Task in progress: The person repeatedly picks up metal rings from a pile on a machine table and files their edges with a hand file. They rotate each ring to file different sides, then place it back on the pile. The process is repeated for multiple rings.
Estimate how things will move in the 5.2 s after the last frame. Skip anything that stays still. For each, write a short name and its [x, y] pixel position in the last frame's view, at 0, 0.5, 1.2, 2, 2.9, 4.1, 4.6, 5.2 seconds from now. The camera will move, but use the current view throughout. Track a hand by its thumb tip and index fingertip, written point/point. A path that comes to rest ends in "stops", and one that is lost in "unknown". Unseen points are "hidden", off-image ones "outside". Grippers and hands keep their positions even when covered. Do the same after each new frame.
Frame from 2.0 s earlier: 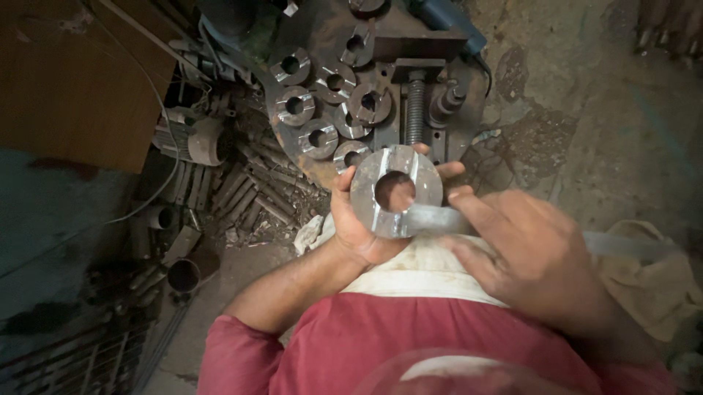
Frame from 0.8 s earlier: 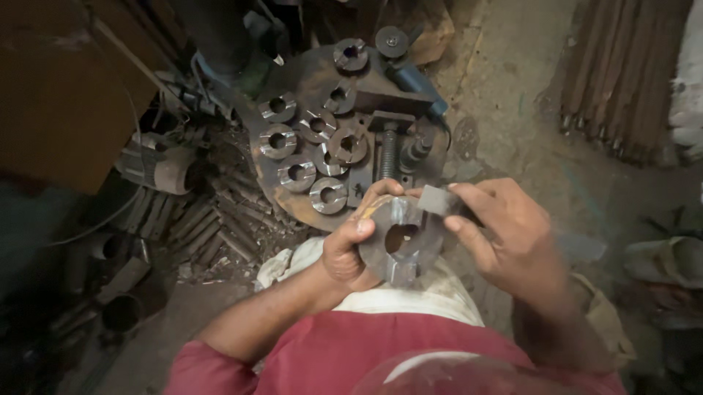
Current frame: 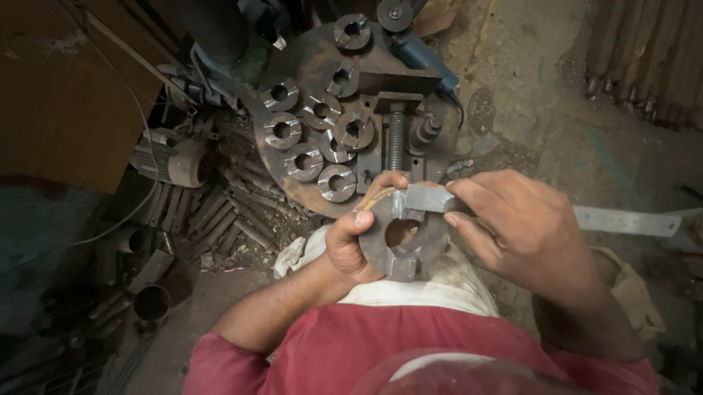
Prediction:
slotted metal ring: [403, 234] [400, 234] [401, 233] [399, 219] [423, 247] [423, 246] [423, 245] [364, 185]
long flat steel ruler: [444, 200] [438, 200] [439, 201] [473, 191] [465, 217] [461, 219] [461, 219] [621, 226]
left hand: [365, 218]/[403, 182] [361, 218]/[398, 187] [362, 215]/[402, 182] [360, 198]/[401, 170] [404, 198]/[464, 208] [409, 195]/[468, 211] [410, 195]/[467, 211] [321, 177]/[362, 149]
right hand: [448, 217]/[453, 187] [444, 217]/[448, 192] [443, 216]/[448, 191] [468, 209]/[479, 179] [484, 213]/[472, 196] [489, 213]/[470, 201] [489, 213]/[472, 201] [492, 288]/[476, 247]

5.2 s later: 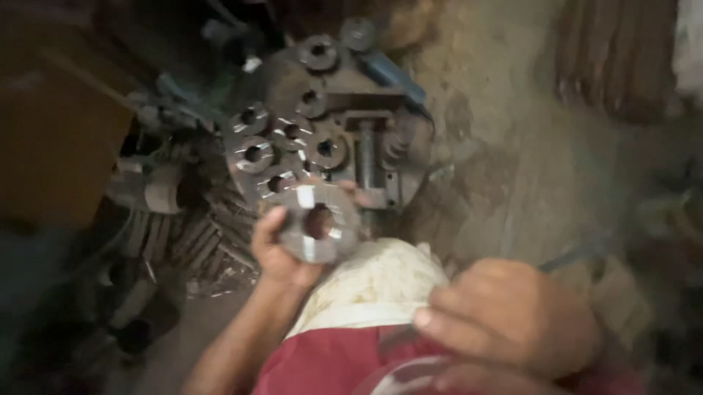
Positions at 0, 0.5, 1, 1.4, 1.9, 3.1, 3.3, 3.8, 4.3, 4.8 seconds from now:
slotted metal ring: [317, 222] [290, 209] [302, 212] [304, 209] [275, 148] [280, 68] stops
slotted metal ring: [311, 100] [311, 100] [311, 100] [311, 100] [311, 100] [310, 92] [310, 91] [293, 64] [335, 210] [364, 251]
long flat steel ruler: [560, 261] hidden hidden hidden hidden [542, 288] [547, 307] [529, 270] [486, 225] [461, 236]
left hand: [276, 214]/[319, 182] [252, 199]/[288, 173] [269, 205]/[305, 184] [274, 201]/[310, 181] [256, 132]/[263, 127] [320, 100]/[305, 54] [326, 98]/[309, 57] [312, 84]/[261, 24] [283, 189]/[341, 164] [356, 264]/[371, 197]
right hand: [445, 328]/[421, 289] [413, 347]/[362, 328] [432, 363]/[384, 348] [405, 346]/[363, 334] [413, 274]/[390, 239] [533, 299]/[552, 270] [534, 313]/[552, 285] [520, 278]/[533, 255] [484, 246]/[496, 210] [469, 263]/[481, 232]

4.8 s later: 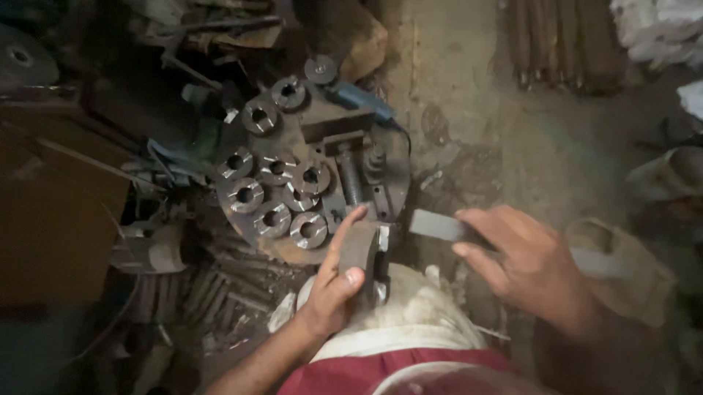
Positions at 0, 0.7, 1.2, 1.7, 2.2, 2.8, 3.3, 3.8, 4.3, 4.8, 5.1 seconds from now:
slotted metal ring: [364, 263] [372, 255] [368, 255] [344, 254] [340, 256] [340, 257] [338, 261] [345, 263] [376, 271] stops
long flat steel ruler: [450, 229] [424, 229] [417, 227] [411, 209] [392, 224] [383, 227] [381, 230] [401, 219] [424, 234] stops
left hand: [357, 274]/[361, 211] [381, 291]/[354, 215] [378, 292]/[350, 219] [293, 243]/[352, 205] [291, 247]/[352, 209] [293, 250]/[352, 209] [291, 252]/[350, 212] [308, 235]/[377, 219] [352, 226]/[422, 248] stops
right hand: [464, 254]/[467, 222] [434, 246]/[431, 216] [428, 244]/[424, 214] [427, 229]/[422, 193] [402, 242]/[398, 208] [394, 246]/[389, 213] [391, 250]/[388, 216] [416, 230]/[402, 205] [447, 239]/[422, 217] [447, 240]/[424, 221] [442, 239]/[420, 222]

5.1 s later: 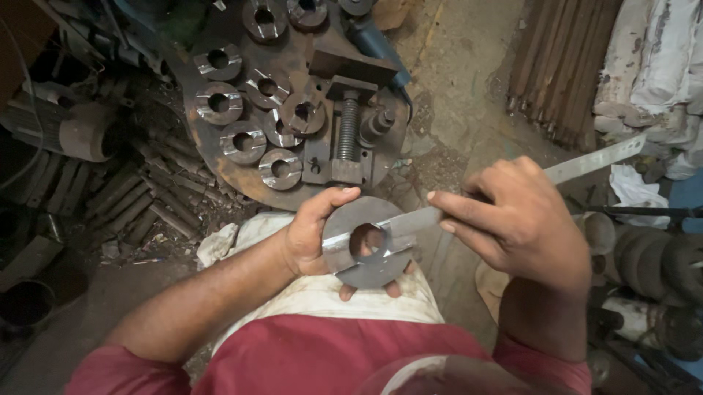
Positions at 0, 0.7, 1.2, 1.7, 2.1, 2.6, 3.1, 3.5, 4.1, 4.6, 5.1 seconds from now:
slotted metal ring: [368, 241] [371, 242] [369, 242] [369, 243] [378, 232] [375, 233] [374, 234] [374, 226] [342, 199] [341, 199] [338, 202]
long flat steel ruler: [426, 217] [431, 215] [427, 218] [427, 218] [397, 224] [383, 228] [381, 229] [403, 243] [383, 230] [376, 231] [370, 234]
left hand: [351, 184]/[413, 234] [353, 187]/[412, 229] [351, 186]/[411, 227] [352, 186]/[411, 229] [361, 177]/[414, 211] [363, 175]/[412, 212] [362, 178]/[410, 212] [344, 180]/[402, 197] [291, 178]/[356, 149] [289, 178]/[356, 151] [284, 180]/[350, 156]
right hand: [445, 226]/[433, 201] [449, 227]/[439, 197] [446, 226]/[434, 200] [449, 227]/[436, 198] [419, 237]/[411, 211] [406, 238]/[393, 210] [403, 239]/[391, 213] [420, 250]/[417, 218] [395, 253]/[401, 221] [389, 252]/[391, 221] [379, 255]/[382, 224]

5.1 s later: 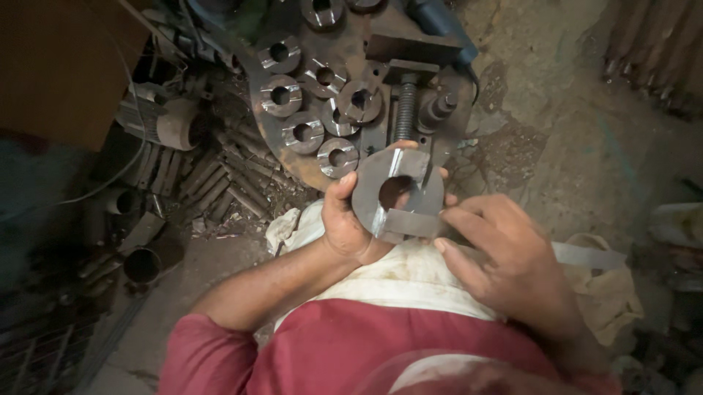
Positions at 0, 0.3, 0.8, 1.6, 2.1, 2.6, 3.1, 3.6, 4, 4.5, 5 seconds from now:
slotted metal ring: [398, 194] [395, 193] [299, 136] [333, 29] [341, 28] stops
slotted metal ring: [279, 53] [279, 53] [279, 53] [279, 53] [279, 53] [276, 46] [278, 40] outside [384, 90] [432, 197] [429, 204]
long flat steel ruler: [431, 226] [432, 225] [554, 198] [540, 214] [549, 226] [578, 255] [566, 244] [561, 189] [616, 227] [539, 190] [516, 206]
left hand: [346, 173]/[411, 146] [345, 172]/[408, 145] [292, 123]/[301, 118] [331, 13]/[318, 5] [348, 45]/[336, 3] [300, 31]/outside [294, 57]/[271, 16] outside [327, 67]/[390, 58] [374, 175]/[447, 137] [375, 187]/[441, 147]
right hand: [440, 247]/[443, 217] [445, 244]/[451, 221] [543, 217]/[561, 207] [531, 231]/[549, 232] [533, 242]/[555, 246] [562, 277]/[580, 280] [554, 268]/[576, 274] [551, 216]/[576, 212] [551, 223]/[561, 219] [546, 218]/[577, 193] [519, 230]/[545, 197]

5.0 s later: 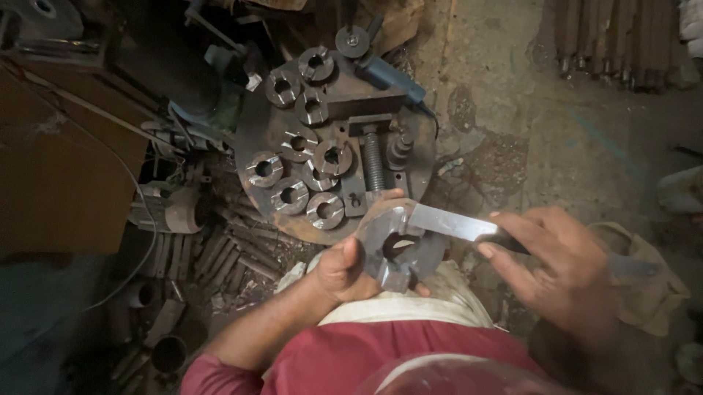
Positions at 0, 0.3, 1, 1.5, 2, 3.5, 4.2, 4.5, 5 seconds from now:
slotted metal ring: [400, 245] [399, 246] [391, 246] [392, 243] [393, 244] [414, 275] [395, 240] stops
long flat steel ruler: [475, 229] [471, 231] [453, 226] [454, 225] [458, 227] [497, 250] [483, 202] [478, 214] [467, 220]
left hand: [346, 243]/[400, 193] [345, 243]/[401, 195] [339, 236]/[394, 194] [340, 232]/[394, 193] [341, 230]/[396, 195] [390, 218]/[451, 252] [358, 240]/[403, 193] [359, 240]/[395, 189] [359, 243]/[397, 191]
right hand: [484, 249]/[495, 217] [481, 253]/[492, 219] [465, 247]/[477, 219] [462, 244]/[476, 217] [473, 241]/[482, 224] [524, 259]/[519, 234] [500, 224]/[509, 198] [493, 233]/[502, 207] [479, 238]/[485, 213]

